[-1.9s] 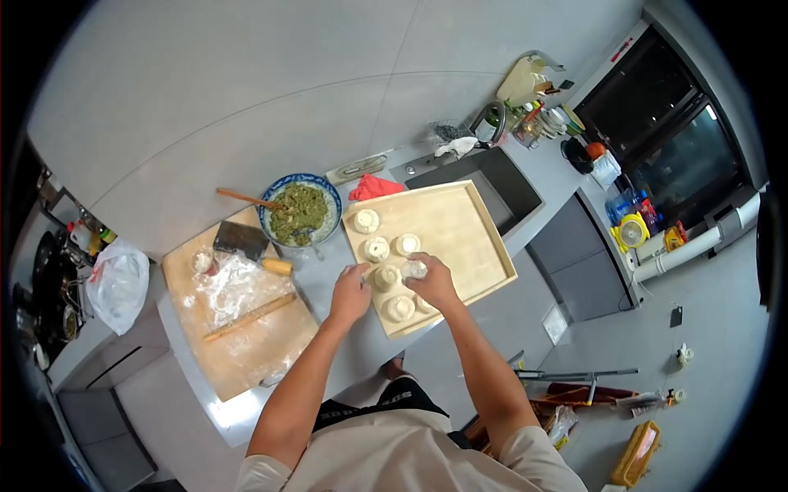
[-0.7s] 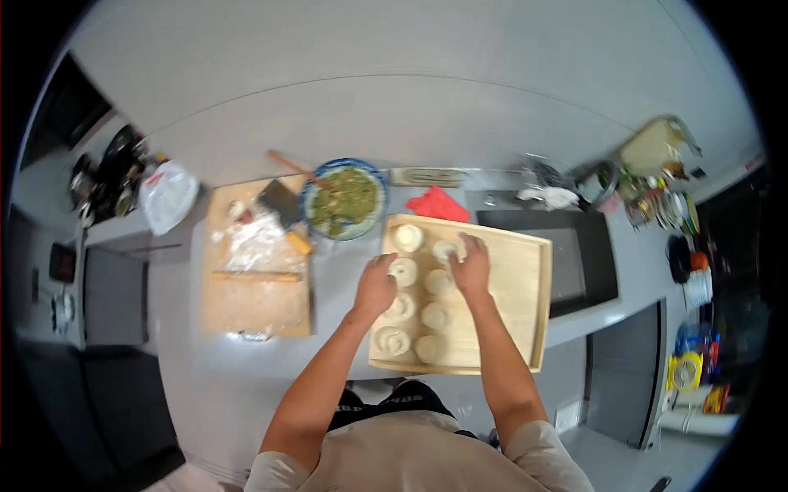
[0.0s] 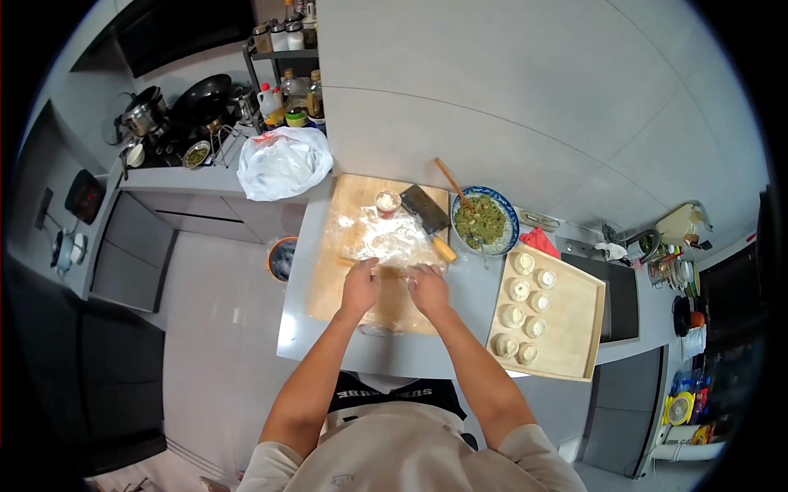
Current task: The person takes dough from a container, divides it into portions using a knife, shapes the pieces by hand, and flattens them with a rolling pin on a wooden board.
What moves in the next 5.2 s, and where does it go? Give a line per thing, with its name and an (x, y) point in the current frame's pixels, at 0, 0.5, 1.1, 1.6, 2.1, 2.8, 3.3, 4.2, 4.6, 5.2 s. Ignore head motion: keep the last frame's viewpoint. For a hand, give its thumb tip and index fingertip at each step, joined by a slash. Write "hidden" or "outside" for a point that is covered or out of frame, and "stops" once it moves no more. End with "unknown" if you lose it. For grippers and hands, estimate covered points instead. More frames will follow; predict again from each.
wooden rolling pin: (388, 269) (416, 254) (406, 250) stops
cleaver with wooden handle: (426, 214) (426, 214) (425, 209) (425, 212) (425, 212) (425, 212) (425, 212) (425, 217) (411, 219) (283, 168)
white plastic bag: (284, 162) (284, 162) (284, 162) (284, 162) (280, 156) (281, 135) (283, 142) stops
left hand: (373, 276)/(377, 260) (367, 257)/(373, 244) (395, 248)/(400, 233) (318, 223)/(320, 204) (257, 186)/(260, 174) (261, 158)/(266, 142) (269, 168)/(273, 152) (369, 251)/(378, 232) (333, 220)/(337, 200) (266, 188)/(262, 173)
right hand: (408, 281)/(408, 269) (429, 280)/(436, 270) (432, 238)/(432, 226) (350, 230)/(348, 220) (296, 176)/(299, 171) (298, 144)/(302, 134) (301, 161)/(302, 149) (426, 250)/(432, 234) (404, 250)/(416, 236) (283, 181)/(287, 167)

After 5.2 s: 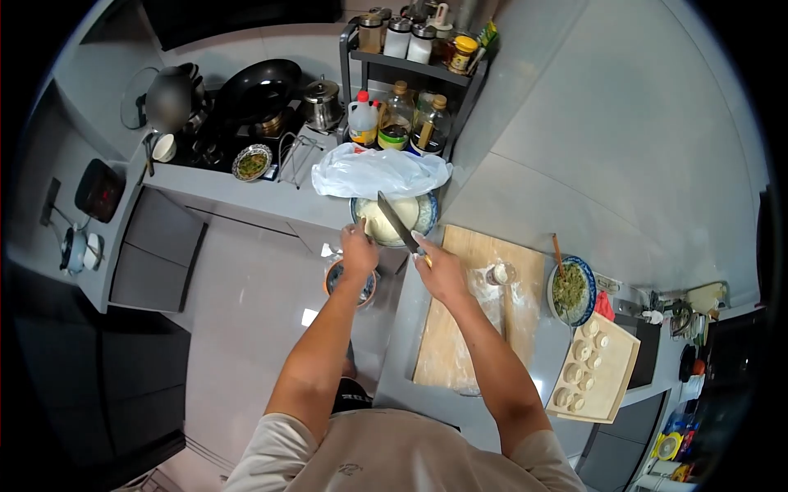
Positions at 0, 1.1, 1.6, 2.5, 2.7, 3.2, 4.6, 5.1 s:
cleaver with wooden handle: (399, 224) (392, 219) (428, 231) (528, 302) stops
cut piece of dough: hidden (382, 228) (382, 228) (382, 228) (382, 228) (379, 228) (427, 210) (450, 203)
left hand: (369, 240)/(364, 219) (367, 234)/(354, 211) (374, 239)/(363, 216) (454, 289)/(455, 267) (410, 263)/(407, 241) (361, 224)/(352, 211) (405, 240)/(396, 208) (431, 219)/(435, 199)
right hand: (418, 258)/(419, 236) (418, 226)/(409, 219) (458, 249)/(453, 238) (525, 338)/(534, 330) (511, 311)/(518, 298) (388, 228)/(369, 213) (427, 214)/(433, 196) (461, 210)/(472, 184)

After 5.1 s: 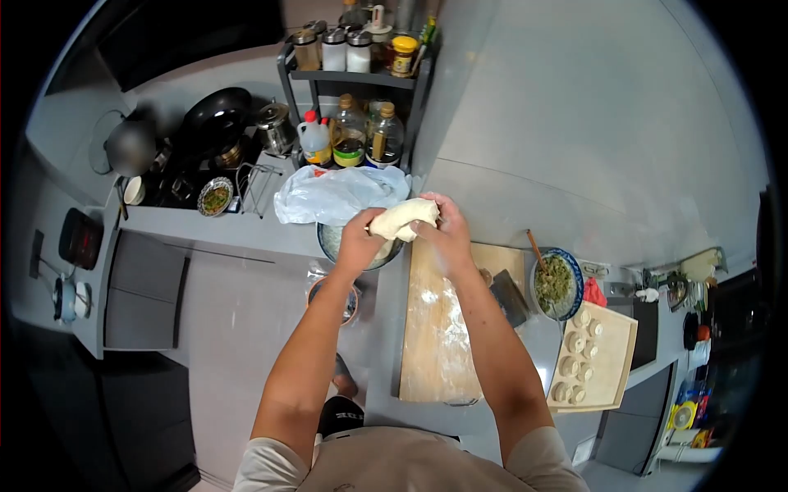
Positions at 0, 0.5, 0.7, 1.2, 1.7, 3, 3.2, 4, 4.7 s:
white plastic bag: (340, 194) (340, 194) (340, 194) (340, 194) (339, 193) (358, 224) stops
cut piece of dough: (403, 219) (485, 324) (473, 345) (440, 327) hidden (485, 349) (482, 346) (470, 335) (470, 335)
small flour cup: (484, 279) (484, 279) (484, 279) (484, 279) (484, 279) (484, 279) (484, 279) (479, 283) (472, 350)
left hand: (387, 238)/(389, 215) (465, 338)/(475, 311) (448, 345)/(460, 324) (385, 311)/(389, 290) (322, 242)/(325, 220) (474, 362)/(483, 334) (476, 355)/(476, 333) (459, 332)/(451, 309) (472, 369)/(475, 340)
right hand: (414, 226)/(423, 196) (487, 329)/(498, 307) (484, 350)/(489, 332) (431, 324)/(429, 315) (377, 219)/(366, 196) (504, 337)/(508, 324) (513, 332)/(514, 319) (493, 297)/(489, 296) (489, 371)/(483, 358)

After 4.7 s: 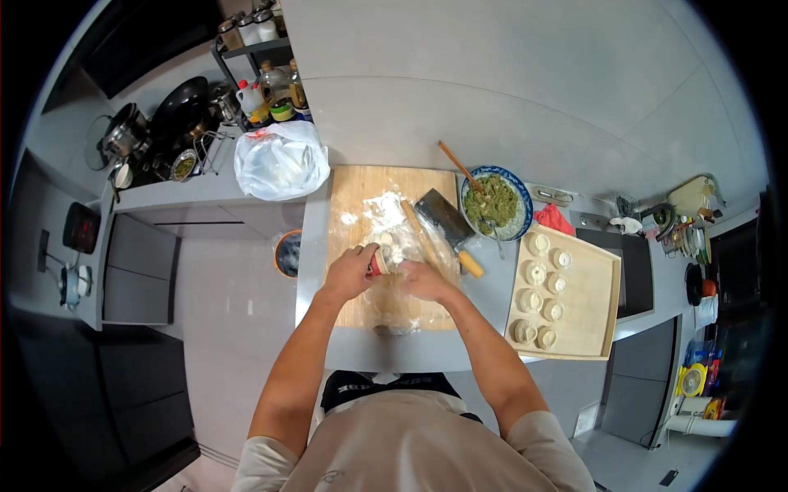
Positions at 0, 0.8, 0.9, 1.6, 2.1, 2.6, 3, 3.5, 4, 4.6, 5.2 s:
cut piece of dough: (387, 247) (378, 247) (379, 247) (358, 262) (359, 272) (381, 283) (377, 283) (374, 279) (375, 269) (376, 270) (364, 291)
small flour cup: (379, 262) (389, 205) (388, 201) stops
left hand: (378, 280)/(377, 248) (374, 253)/(362, 217) (374, 260)/(367, 227) (355, 261)/(347, 236) (356, 279)/(348, 260) (372, 271)/(369, 268) (365, 259)/(361, 269) (358, 257)/(365, 265) (362, 248)/(372, 254) (365, 248)/(369, 253) (352, 274)/(359, 279)
right hand: (399, 284)/(397, 273) (401, 202)/(408, 203) (399, 196)/(406, 198) (397, 255)/(394, 248) (388, 280)/(393, 274) (382, 292)/(387, 282) (388, 296)/(385, 284) (388, 292)/(385, 278) (387, 273)/(388, 267) stops

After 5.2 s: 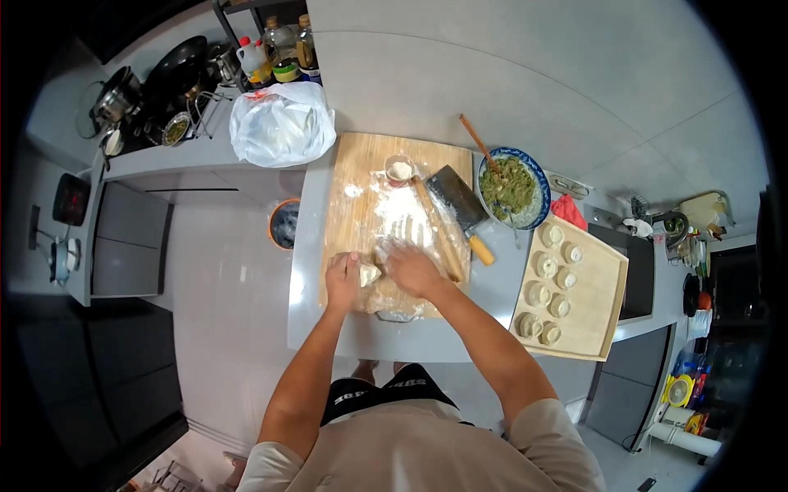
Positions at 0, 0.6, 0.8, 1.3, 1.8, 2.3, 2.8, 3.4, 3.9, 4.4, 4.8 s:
cut piece of dough: (367, 273) (394, 272) (394, 245) (392, 238) (391, 246) (392, 253) (377, 269) (393, 276) (391, 264) (387, 266) (390, 241)
left hand: (355, 254)/(361, 260) (388, 252)/(384, 251) (386, 225)/(383, 229) (382, 225)/(378, 227) (385, 227)/(380, 229) (385, 234)/(379, 232) (367, 248)/(368, 255) (386, 259)/(382, 260) (381, 241)/(381, 251) (373, 240)/(381, 254) (379, 218)/(374, 221)
right hand: (395, 259)/(390, 244) (397, 279)/(400, 266) (400, 247)/(403, 239) (398, 250)/(400, 239) (398, 248)/(400, 237) (395, 258)/(401, 247) (407, 268)/(413, 249) (399, 283)/(396, 267) (395, 280)/(393, 258) (391, 281)/(388, 263) (394, 245)/(397, 237)

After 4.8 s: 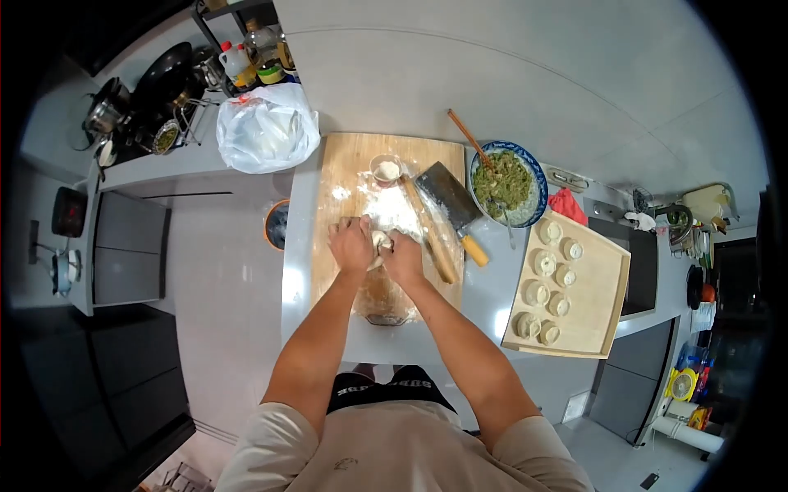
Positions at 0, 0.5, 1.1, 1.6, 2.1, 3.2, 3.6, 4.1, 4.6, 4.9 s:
cut piece of dough: (379, 244) (395, 269) (413, 259) (420, 264) (423, 271) (426, 273) (421, 265) (410, 260) (398, 263) (389, 254)
left hand: (367, 221)/(363, 224) (387, 243)/(383, 246) (403, 238)/(401, 245) (414, 243)/(407, 246) (412, 247)/(405, 252) (419, 259)/(416, 258) (412, 248)/(408, 248) (400, 241)/(393, 242) (391, 249)/(386, 249) (371, 226)/(377, 233)
right hand: (383, 248)/(387, 239) (404, 271)/(404, 257) (419, 266)/(425, 256) (428, 266)/(431, 256) (426, 278)/(429, 266) (431, 283)/(434, 272) (422, 269)/(421, 252) (413, 267)/(414, 249) (404, 271)/(403, 254) (396, 258)/(392, 247)

